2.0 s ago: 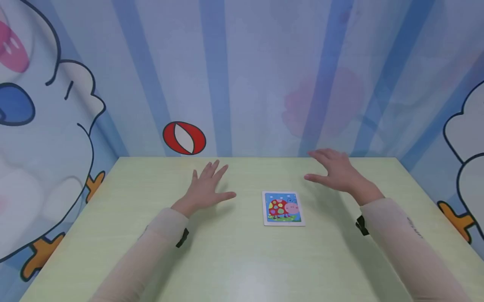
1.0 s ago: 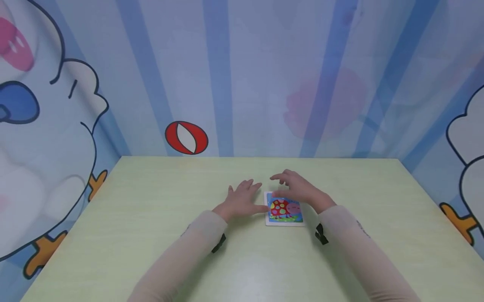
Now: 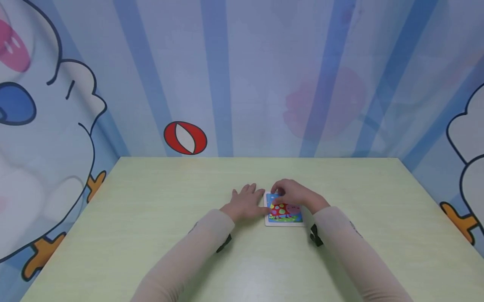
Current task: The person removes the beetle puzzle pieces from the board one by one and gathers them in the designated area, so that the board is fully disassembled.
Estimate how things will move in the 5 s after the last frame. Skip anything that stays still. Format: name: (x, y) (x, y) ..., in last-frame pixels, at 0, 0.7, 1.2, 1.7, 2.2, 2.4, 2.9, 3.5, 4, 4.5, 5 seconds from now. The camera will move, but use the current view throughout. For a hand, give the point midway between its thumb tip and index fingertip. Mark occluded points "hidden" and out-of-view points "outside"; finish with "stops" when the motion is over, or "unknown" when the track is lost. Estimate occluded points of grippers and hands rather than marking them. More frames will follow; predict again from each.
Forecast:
blue sky corner puzzle piece: (272, 198) (272, 198) (272, 198) (272, 198) (273, 197) (273, 197) (274, 196) (289, 189) (309, 186) (314, 188) (314, 188)
right hand: (269, 194) (270, 195) (270, 195) (270, 195) (272, 194) (271, 193) (272, 191) (288, 184) (306, 180) (310, 182) (310, 183)

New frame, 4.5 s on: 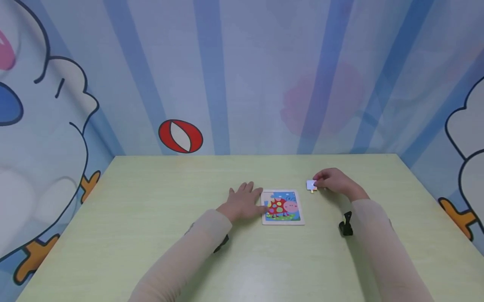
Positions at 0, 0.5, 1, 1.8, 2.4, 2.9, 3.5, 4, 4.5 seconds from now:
right hand: (308, 180) (308, 180) (306, 178) (280, 182) (272, 190) stops

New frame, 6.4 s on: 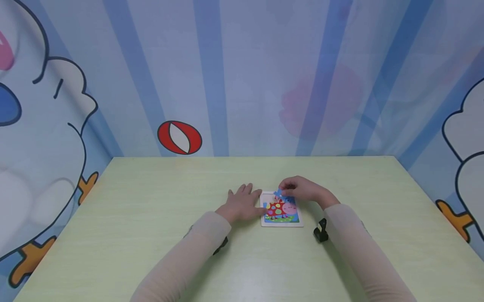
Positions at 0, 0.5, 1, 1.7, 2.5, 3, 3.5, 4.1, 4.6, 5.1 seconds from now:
blue and red edge puzzle piece: (279, 195) (283, 191) (314, 180) (329, 186) stops
right hand: (278, 189) (281, 185) (309, 174) (322, 178) (321, 180) (317, 175) (298, 178) (285, 193) (281, 196) (282, 199)

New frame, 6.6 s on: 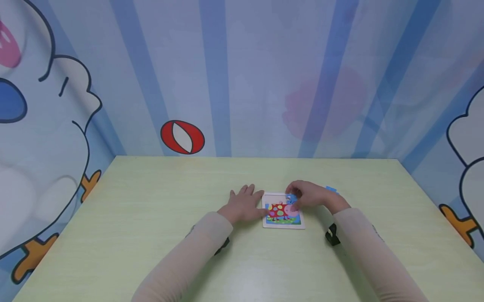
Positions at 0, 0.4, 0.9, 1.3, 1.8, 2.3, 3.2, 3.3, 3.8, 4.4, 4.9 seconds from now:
blue corner puzzle piece with antennae: (291, 199) (291, 199) (292, 198) (296, 196) (315, 188) (337, 186) (350, 193) stops
right hand: (284, 197) (286, 197) (289, 192) (293, 188) (309, 181) (328, 179) (341, 185) (340, 185) (341, 184) (316, 177) (287, 185)

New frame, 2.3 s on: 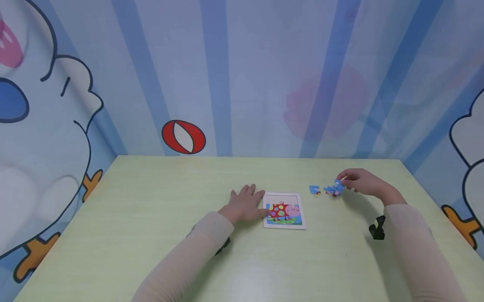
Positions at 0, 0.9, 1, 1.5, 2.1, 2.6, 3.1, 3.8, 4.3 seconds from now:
blue corner puzzle piece with antennae: (339, 186) (351, 193) stops
right hand: (330, 179) (342, 186) (342, 186) (342, 185) (317, 177) (288, 185) (273, 197) (270, 205) (271, 206)

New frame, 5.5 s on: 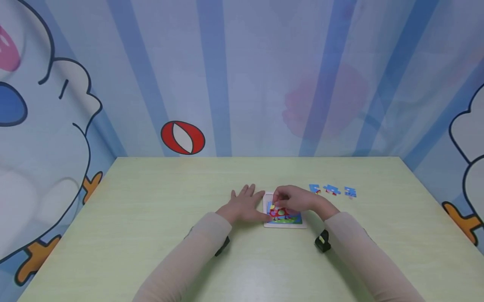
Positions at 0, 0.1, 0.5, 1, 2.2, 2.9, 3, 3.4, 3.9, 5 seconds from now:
red spotted puzzle piece with blue edge: (273, 207) (273, 207) (276, 206) (293, 204) (320, 207) stops
right hand: (273, 200) (273, 200) (276, 198) (292, 196) (314, 199) (315, 200) (315, 200) (312, 197) (298, 191) (279, 201)

